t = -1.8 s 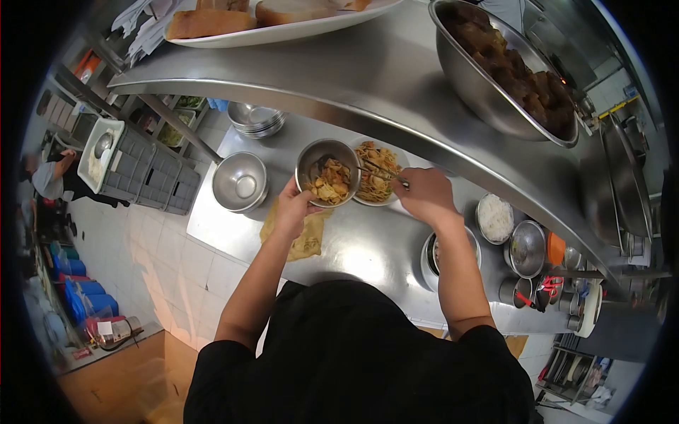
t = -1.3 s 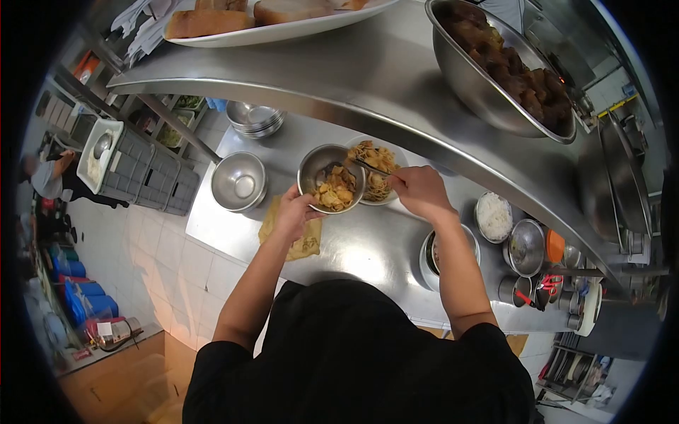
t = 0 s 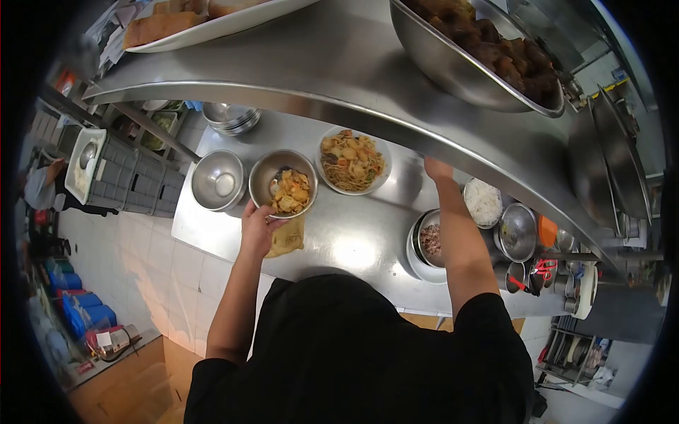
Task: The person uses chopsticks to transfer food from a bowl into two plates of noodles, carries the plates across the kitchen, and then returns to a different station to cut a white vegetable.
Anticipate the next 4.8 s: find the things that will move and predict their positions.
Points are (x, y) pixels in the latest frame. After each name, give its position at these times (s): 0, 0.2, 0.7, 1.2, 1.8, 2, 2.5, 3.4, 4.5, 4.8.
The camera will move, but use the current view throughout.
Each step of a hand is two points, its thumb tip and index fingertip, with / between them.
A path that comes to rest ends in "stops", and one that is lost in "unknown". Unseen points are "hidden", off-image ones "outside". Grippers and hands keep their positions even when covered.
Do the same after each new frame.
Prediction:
steel bowl with stir-fried topping: (283, 183) (288, 184) (370, 166) (393, 167) (306, 144) (343, 152) (402, 162) hidden hidden hidden
left hand: (271, 208)/(269, 193) (276, 208)/(274, 192) (351, 164)/(352, 144) (382, 145)/(381, 136) (293, 138)/(294, 127) (327, 137)/(327, 127) (422, 141)/(421, 129) (427, 142)/(424, 131) (411, 112)/(407, 102) (420, 128)/(416, 117)
right hand: (428, 148)/(431, 139) (424, 156)/(427, 148) (429, 171)/(432, 165) (449, 152)/(452, 143) (435, 159)/(437, 152) (465, 166)/(466, 157) (476, 170)/(479, 161) (464, 167)/(468, 153) (483, 166)/(485, 157) (475, 161)/(477, 152)

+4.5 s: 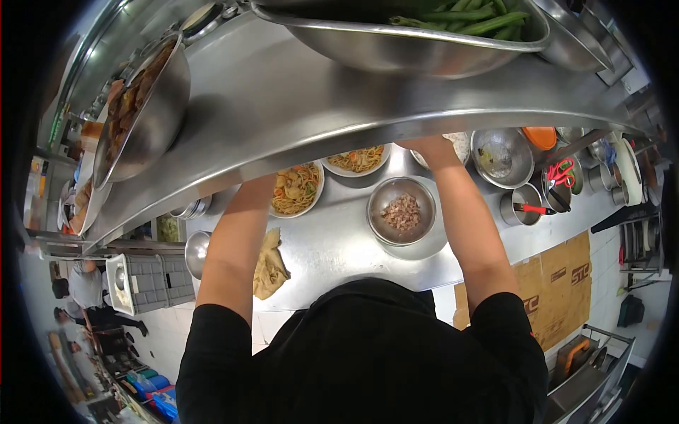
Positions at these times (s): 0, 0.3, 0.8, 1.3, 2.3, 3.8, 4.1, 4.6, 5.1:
steel bowl with stir-fried topping: hidden hidden hidden hidden (251, 180) hidden hidden (291, 250) (308, 247)
metal tongs: hidden hidden hidden hidden (290, 175) hidden hidden (380, 152) (288, 174)
left hand: (289, 118)/(285, 111) (308, 124)/(304, 116) (323, 127)/(319, 119) (319, 132)/(315, 124) (230, 179)/(231, 175) (285, 132)/(283, 126) (255, 169)/(252, 159) (278, 272)/(276, 257) (284, 259)/(281, 255)
right hand: (386, 115)/(385, 104) (373, 116)/(372, 106) (361, 127)/(359, 115) (369, 124)/(369, 113) (305, 177)/(315, 179) (389, 142)/(388, 128) (380, 148)/(381, 132) (389, 149)/(388, 137) (305, 173)/(311, 172)

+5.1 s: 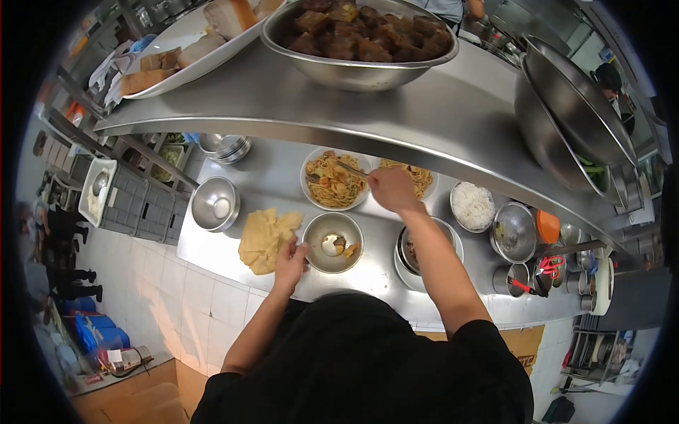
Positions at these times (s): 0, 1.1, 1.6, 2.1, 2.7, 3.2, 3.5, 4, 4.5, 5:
metal tongs: (354, 171) (388, 197) (543, 287) hidden hidden hidden hidden hidden hidden hidden
white plate of noodles with vegetables: (335, 179) (333, 186) (302, 165) (235, 232) (192, 338) (149, 343) (133, 336) (120, 343) (84, 317) (66, 305)
white plate of yellow noodles: (412, 177) (412, 177) (412, 177) (412, 177) (387, 155) (183, 237) (121, 279) (90, 289) (85, 268) (65, 263)
left hand: (307, 245)/(301, 240) (317, 191)/(314, 192) (287, 188)/(287, 178) (229, 275)/(225, 255) (199, 369)/(192, 356) (155, 366)/(151, 356) (140, 357)/(137, 349) (125, 356)/(125, 355) (86, 327)/(87, 327) (66, 311)/(69, 312)
right hand: (372, 178)/(374, 179) (398, 215)/(403, 213) (548, 297)/(550, 298) (441, 192)/(443, 189) (413, 171)/(414, 163) (232, 243)/(237, 234) (144, 271)/(146, 267) (98, 277)/(98, 276) (93, 257)/(95, 257) (70, 253)/(71, 253)

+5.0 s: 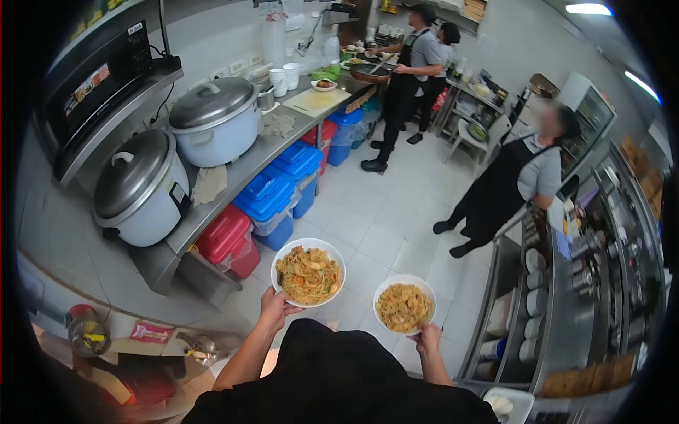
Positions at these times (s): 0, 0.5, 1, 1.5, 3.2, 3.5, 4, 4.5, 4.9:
white plate of noodles with vegetables: (308, 272) (303, 150) (304, 107) (304, 100) hidden hidden hidden hidden hidden
white plate of yellow noodles: (404, 304) (372, 170) (356, 110) (354, 90) hidden hidden hidden hidden hidden
left hand: (289, 296)/(288, 287) (291, 159)/(290, 159) (297, 114)/(295, 116) (302, 109)/(299, 113) (409, 301)/(410, 296) (336, 362)/(340, 355) outside outside unknown
right hand: (419, 326)/(418, 320) (384, 175)/(383, 176) (365, 114)/(365, 116) (358, 91)/(359, 93) (259, 369)/(260, 377) outside (199, 405)/(199, 401) outside unknown

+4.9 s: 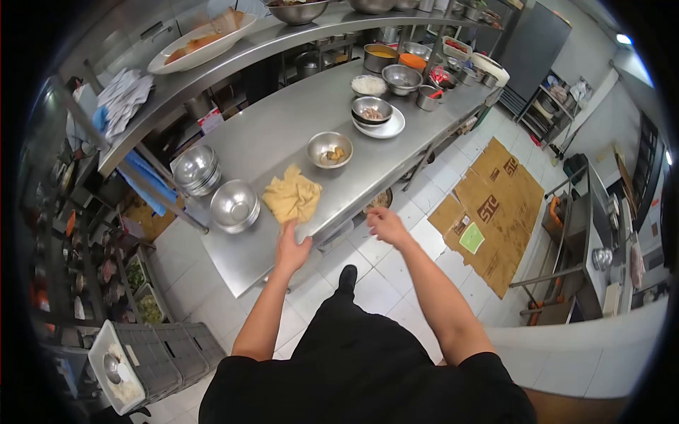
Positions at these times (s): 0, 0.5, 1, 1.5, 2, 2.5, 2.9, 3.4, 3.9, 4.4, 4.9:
steel bowl with stir-fried topping: (330, 151) (335, 154) (430, 169) (493, 170) (496, 146) (463, 94) (461, 89) stops
left hand: (310, 238)/(297, 221) (323, 161)/(320, 167) (413, 165)/(407, 169) (482, 162)/(475, 164) (485, 140)/(480, 142) (464, 97)/(463, 101) (462, 92)/(462, 95) (470, 89)/(468, 95) (487, 75)/(485, 75) (483, 50)/(481, 49) (457, 48)/(453, 45)
right hand: (372, 216)/(370, 214) (384, 201)/(382, 202) (430, 186)/(435, 182) (488, 182)/(491, 183) (504, 149)/(503, 149) (516, 121)/(515, 123) (516, 121)/(514, 123) (508, 91)/(506, 91) (478, 58)/(477, 60) (479, 56)/(477, 55) (500, 64)/(497, 59)

